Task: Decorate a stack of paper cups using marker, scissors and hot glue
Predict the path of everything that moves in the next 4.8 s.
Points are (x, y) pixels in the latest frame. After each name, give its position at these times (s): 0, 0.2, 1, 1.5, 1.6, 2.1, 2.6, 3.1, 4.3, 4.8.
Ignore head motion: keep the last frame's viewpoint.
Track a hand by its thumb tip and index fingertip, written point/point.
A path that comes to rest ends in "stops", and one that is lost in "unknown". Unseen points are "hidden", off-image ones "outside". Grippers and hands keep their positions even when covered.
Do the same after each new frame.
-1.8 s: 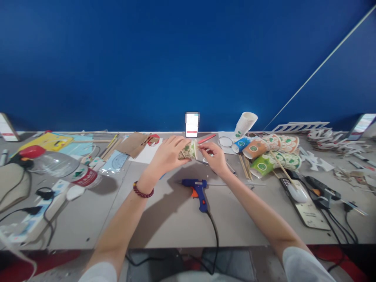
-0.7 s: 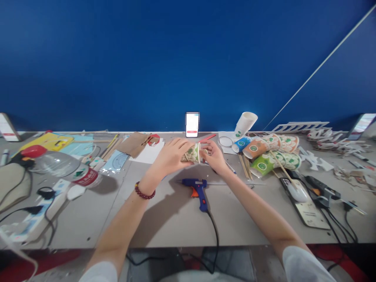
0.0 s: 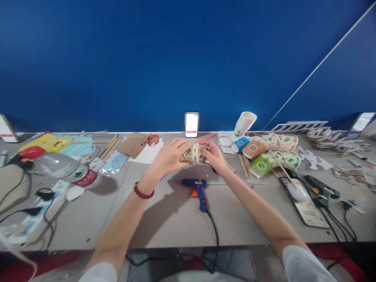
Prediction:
right hand: (200, 150)/(200, 145) (199, 151)/(198, 150) (198, 154)/(196, 154) (198, 154)/(197, 155) (198, 154)/(197, 155) (198, 152)/(197, 155) (198, 154)/(196, 156) (197, 154)/(197, 156) (198, 155)/(199, 158) (199, 155)/(200, 159)

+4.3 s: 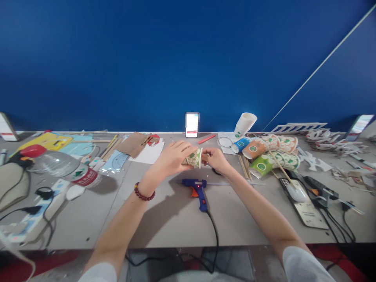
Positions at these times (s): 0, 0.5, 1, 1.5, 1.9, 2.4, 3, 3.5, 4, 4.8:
curved stack of green leaf-print paper cups: (188, 159) (188, 159) (188, 160) (188, 160) (180, 153) (172, 151) (174, 156) (167, 158) stops
left hand: (193, 165)/(197, 151) (193, 164)/(197, 152) (192, 167)/(195, 153) (191, 166)/(196, 152) (186, 160)/(188, 145) (178, 156)/(176, 143) (182, 159)/(183, 148) (191, 158)/(193, 156) (199, 159)/(201, 161) (193, 158)/(196, 162)
right hand: (199, 155)/(200, 159) (199, 155)/(200, 159) (198, 156)/(200, 160) (197, 157)/(197, 157) (200, 153)/(198, 146) (202, 149)/(201, 152) (206, 149)/(207, 155) (199, 154)/(202, 159) stops

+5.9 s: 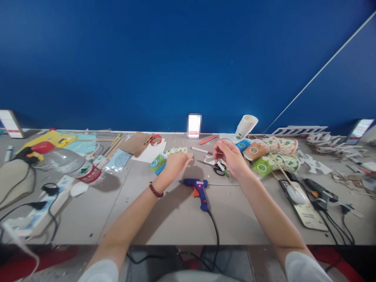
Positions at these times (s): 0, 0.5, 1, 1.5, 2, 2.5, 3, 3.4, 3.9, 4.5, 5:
blue hot glue gun: (199, 187) (198, 185) (199, 186) (178, 190) (152, 199) (124, 199) stops
white paper cup bottom cutout: (209, 160) (209, 160) (209, 160) (209, 160) (209, 160) (209, 160) (210, 160) (207, 155) (201, 164) (197, 164) (197, 162)
left hand: (191, 159)/(187, 162) (220, 214)/(218, 200) (213, 209)/(212, 201) (189, 213)/(192, 205) (159, 222)/(167, 214) (125, 221)/(138, 214) (173, 201)/(177, 199) (205, 164)/(204, 167) (205, 166)/(201, 168) (201, 166)/(197, 167) (199, 165)/(197, 164)
right hand: (217, 141)/(217, 151) (221, 145)/(218, 149) (223, 157)/(218, 157) (226, 159)/(221, 157) (225, 157)/(221, 156) (215, 161)/(212, 160) (216, 161)/(215, 161) (211, 155)/(212, 155) (208, 161)/(206, 160) (222, 168)/(220, 166) (220, 170)/(220, 169)

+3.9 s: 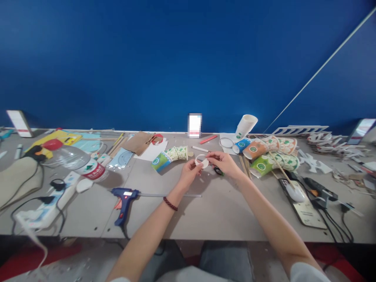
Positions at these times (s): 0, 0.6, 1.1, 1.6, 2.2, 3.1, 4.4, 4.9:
black-handled scissors: (216, 168) (216, 166) (217, 166) (215, 161) (211, 167) (208, 170) stops
white paper cup bottom cutout: (201, 161) (198, 161) (197, 160) (195, 158) (187, 155) (192, 156) stops
left hand: (205, 164)/(202, 166) (201, 164)/(197, 165) (199, 163)/(197, 163) (197, 160)/(194, 161) (191, 158)/(187, 160) (194, 159)/(190, 161) stops
right hand: (208, 159)/(206, 158) (223, 167)/(220, 165) (220, 169)/(221, 168) (216, 163)/(216, 164) (207, 170)/(210, 172) (206, 173)/(209, 175) stops

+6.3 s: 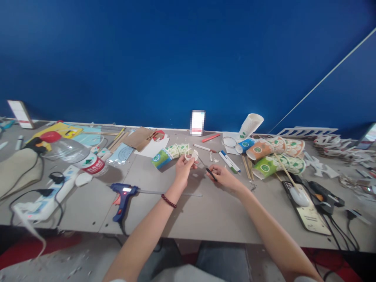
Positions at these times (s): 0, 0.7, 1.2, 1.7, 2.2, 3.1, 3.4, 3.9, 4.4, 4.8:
left hand: (195, 157)/(190, 159) (196, 159)/(191, 160) (197, 159)/(192, 160) (196, 158)/(191, 159) (196, 158)/(191, 159) (193, 156)/(193, 156) stops
right hand: (206, 173)/(209, 176) (205, 173)/(209, 175) (205, 172)/(210, 175) (205, 172)/(209, 175) (205, 173)/(210, 175) (212, 173)/(216, 174) stops

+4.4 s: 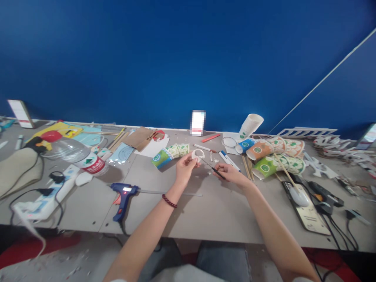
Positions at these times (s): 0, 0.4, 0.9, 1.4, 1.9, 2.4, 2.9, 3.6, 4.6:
black-handled scissors: (214, 169) (214, 169) (214, 169) (214, 169) (214, 170) (214, 170) (215, 166) (220, 162) (221, 164)
white paper cup bottom cutout: (197, 155) (197, 155) (197, 155) (196, 155) (196, 155) (196, 155) (193, 156) (193, 157) (209, 152)
left hand: (198, 158)/(195, 153) (198, 158)/(193, 153) (198, 158)/(192, 154) (197, 157)/(192, 154) (197, 157)/(191, 154) (197, 157)/(191, 154) (195, 157)/(190, 154) (193, 157)/(191, 156) (208, 147)/(206, 142)
right hand: (212, 172)/(217, 174) (212, 172)/(217, 174) (212, 172)/(217, 175) (212, 173)/(217, 175) (212, 173)/(216, 175) (212, 172)/(216, 175) (213, 169)/(218, 173) (220, 165)/(223, 168) (222, 166)/(225, 166)

